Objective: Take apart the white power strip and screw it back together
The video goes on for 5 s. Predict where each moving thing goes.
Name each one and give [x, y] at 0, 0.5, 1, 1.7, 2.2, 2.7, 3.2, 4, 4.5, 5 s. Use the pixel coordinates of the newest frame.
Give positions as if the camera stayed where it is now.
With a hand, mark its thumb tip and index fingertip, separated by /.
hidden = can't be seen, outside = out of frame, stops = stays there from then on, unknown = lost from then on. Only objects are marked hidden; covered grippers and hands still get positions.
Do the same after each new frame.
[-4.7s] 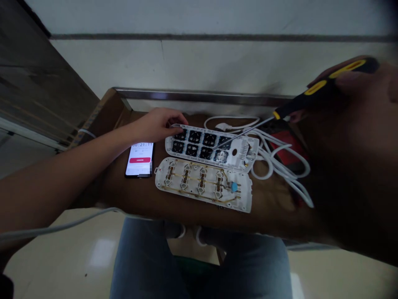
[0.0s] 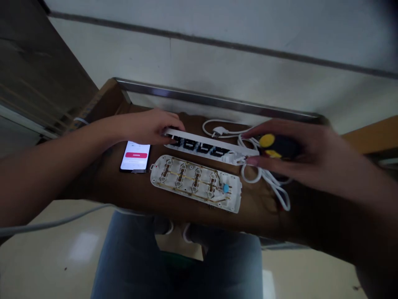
black and yellow screwdriver: [277, 147] [257, 166] [267, 154] [269, 151] [268, 157] [267, 161] [261, 154] [276, 157] [297, 153] [251, 170]
power strip front cover with blue sockets: [211, 148] [211, 147] [209, 144] [209, 144] [206, 152] [210, 153] [210, 151] [211, 146] [213, 158] [209, 160]
right hand: [253, 164]/[249, 143] [240, 173]/[237, 149] [250, 163]/[239, 142] [253, 166]/[243, 149] [251, 165]/[259, 161] [254, 167]/[257, 161] [253, 177]/[250, 145] [276, 165]/[268, 152] [280, 163]/[283, 149] [236, 187]/[224, 150]

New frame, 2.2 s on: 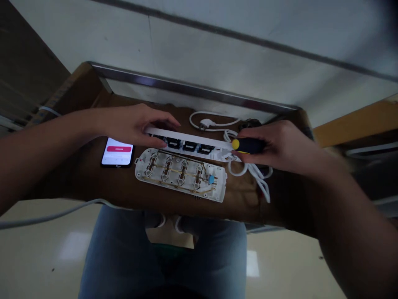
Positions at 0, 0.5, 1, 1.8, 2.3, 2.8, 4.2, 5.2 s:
black and yellow screwdriver: [249, 147] [249, 152] [245, 145] [259, 148] [277, 143] [235, 161] [227, 181] [233, 183]
power strip front cover with blue sockets: [192, 145] [196, 145] [196, 144] [198, 138] [200, 151] [195, 153] [193, 175] [187, 173]
white power strip base: [181, 174] [181, 174] [181, 174] [181, 174] [181, 174] [181, 174] [189, 191] [186, 190]
left hand: [165, 143]/[178, 130] [174, 147]/[183, 140] [175, 141]/[177, 143] [170, 131]/[173, 131] [162, 143]/[175, 140] [172, 166]/[180, 148] [168, 189]/[189, 158] [161, 181]/[184, 154]
right hand: [233, 156]/[243, 152] [237, 158]/[241, 152] [238, 167]/[235, 137] [258, 155]/[252, 143] [262, 153]/[265, 140] [220, 178]/[210, 142] [220, 201]/[215, 162] [226, 202]/[215, 165]

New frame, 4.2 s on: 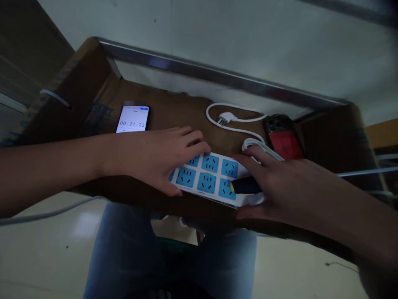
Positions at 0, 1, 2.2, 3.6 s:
black and yellow screwdriver: [248, 186] [255, 189] hidden [261, 157]
power strip front cover with blue sockets: [208, 176] [202, 174] [207, 171] [209, 135]
white power strip base: [205, 197] [202, 194] [207, 192] [209, 154]
left hand: [180, 192]/[205, 157] [171, 181]/[199, 152] [177, 181]/[201, 153] [180, 148]/[175, 137]

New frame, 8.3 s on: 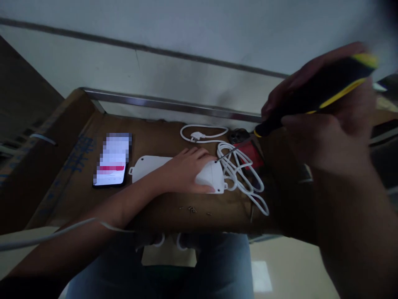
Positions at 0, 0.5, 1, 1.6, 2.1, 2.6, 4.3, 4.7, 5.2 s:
black and yellow screwdriver: [292, 106] [295, 110] [298, 112] [302, 117] [288, 102] [300, 111] hidden [289, 107] [293, 99]
left hand: [213, 191]/[216, 161] [223, 192]/[215, 164] [223, 191]/[216, 163] [222, 191]/[216, 163] [222, 191]/[215, 163] [222, 192]/[219, 162] [221, 159]/[221, 163] [246, 152]/[231, 152] [250, 153]/[228, 149]

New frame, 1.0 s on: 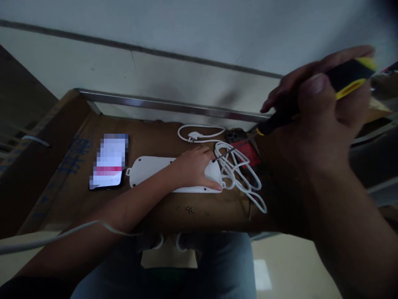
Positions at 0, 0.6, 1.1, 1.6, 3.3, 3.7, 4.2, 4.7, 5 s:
black and yellow screwdriver: [290, 110] [294, 114] [280, 100] [292, 109] hidden [281, 105] [285, 97] [290, 105] [282, 104]
left hand: [221, 191]/[213, 162] [220, 190]/[213, 162] [220, 190]/[213, 163] [220, 191]/[216, 161] [219, 158]/[219, 162] [242, 151]/[228, 151] [246, 151]/[224, 148] [244, 154]/[227, 149] [238, 151]/[231, 153]
right hand: [306, 85]/[304, 83] [375, 65]/[315, 83] [319, 82]/[336, 35] [305, 95]/[333, 69] unknown

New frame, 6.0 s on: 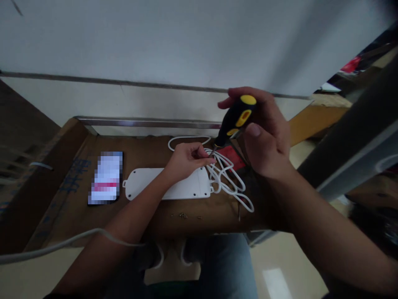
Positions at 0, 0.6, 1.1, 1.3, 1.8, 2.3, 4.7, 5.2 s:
black and yellow screwdriver: [229, 126] [230, 125] [232, 128] [235, 127] [237, 130] [238, 129] [216, 164] [247, 143]
small metal screw: [198, 218] [198, 218] [198, 218] [198, 218] [198, 218] [198, 218] [198, 218] [206, 203]
left hand: [219, 163]/[202, 161] [220, 164]/[202, 162] [217, 180]/[214, 164] [212, 190]/[210, 165] [212, 188]/[208, 168] [212, 187]/[206, 168] [207, 177]/[207, 166] [208, 176]/[206, 166]
right hand: [245, 126]/[233, 94] [227, 135]/[232, 88] [219, 134]/[252, 110] [219, 130]/[252, 109] [224, 120]/[261, 117] [223, 118]/[262, 114] [202, 153]/[210, 147] [243, 116]/[250, 119]

